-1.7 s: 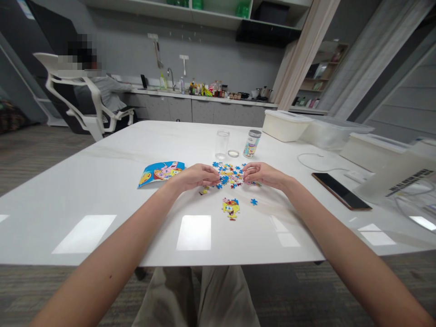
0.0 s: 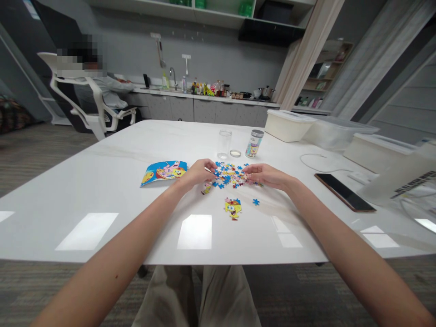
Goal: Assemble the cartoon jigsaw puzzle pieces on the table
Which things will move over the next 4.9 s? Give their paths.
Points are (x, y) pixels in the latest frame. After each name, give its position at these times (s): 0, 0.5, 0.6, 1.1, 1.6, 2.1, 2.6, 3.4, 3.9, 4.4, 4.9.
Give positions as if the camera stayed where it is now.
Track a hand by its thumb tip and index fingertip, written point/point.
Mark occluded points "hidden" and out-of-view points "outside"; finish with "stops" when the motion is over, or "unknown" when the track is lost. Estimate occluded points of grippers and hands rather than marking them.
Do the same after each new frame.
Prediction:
left hand: (215, 180)/(216, 171) (210, 175)/(214, 171) (210, 175)/(212, 172) (209, 174)/(212, 173) (209, 175)/(212, 174) (209, 175)/(212, 175) (209, 175)/(212, 175) (211, 182)/(215, 177) (210, 179)/(215, 181) (202, 176)/(205, 179) (200, 181)/(202, 184)
right hand: (246, 179)/(242, 173) (245, 177)/(242, 173) (245, 178)/(241, 174) (246, 168)/(244, 170) (247, 165)/(245, 168) (248, 171)/(248, 169) (246, 173)/(247, 167) (243, 171)/(243, 171) (241, 179)/(241, 172) (254, 187)/(254, 183) (250, 190)/(249, 187)

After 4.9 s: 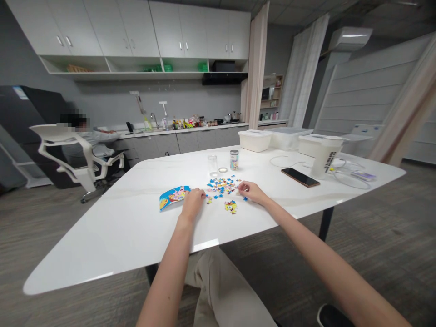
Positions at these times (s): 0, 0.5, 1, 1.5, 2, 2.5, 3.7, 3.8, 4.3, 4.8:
yellow jigsaw piece: (208, 202) (210, 202) (214, 203) (230, 205) hidden hidden hidden hidden hidden hidden
left hand: (203, 196)/(205, 199) (210, 202)/(210, 200) (211, 202)/(215, 204) (232, 206)/(229, 202) (227, 213)/(230, 215) (228, 215)/(233, 219) (227, 215)/(234, 220) (227, 215)/(233, 219) (225, 210)/(227, 206) (226, 210)/(228, 205)
right hand: (240, 193)/(238, 191) (241, 191)/(239, 191) (244, 191)/(238, 193) (235, 206)/(234, 208) (238, 205)/(237, 206) (240, 207)/(239, 208) (239, 213)/(236, 215) (240, 211)/(237, 213) (245, 202)/(242, 204) (246, 204)/(240, 201)

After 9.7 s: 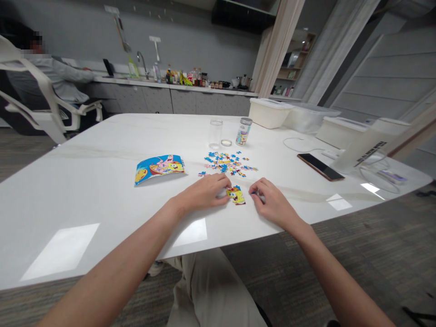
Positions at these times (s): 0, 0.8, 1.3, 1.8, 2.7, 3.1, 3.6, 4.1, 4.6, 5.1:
left hand: (228, 197)/(229, 192) (228, 197)/(230, 191) (230, 198)/(230, 192) (225, 193)/(225, 189) (221, 192)/(219, 189) (217, 190)/(217, 191) stops

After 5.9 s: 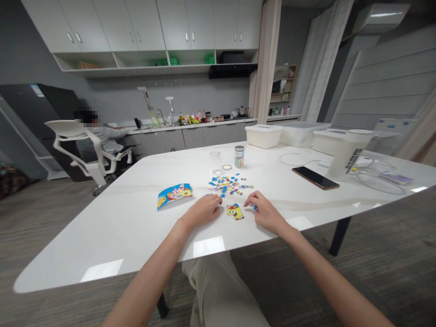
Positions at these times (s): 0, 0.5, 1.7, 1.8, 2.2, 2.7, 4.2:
left hand: (218, 207)/(220, 208) (217, 208)/(220, 207) (216, 208)/(220, 206) (216, 208)/(220, 206) (217, 208)/(220, 206) (218, 207)/(228, 198) (217, 209)/(221, 209)
right hand: (261, 214)/(245, 208) (260, 214)/(245, 209) (257, 209)/(245, 206) (255, 208)/(245, 205) stops

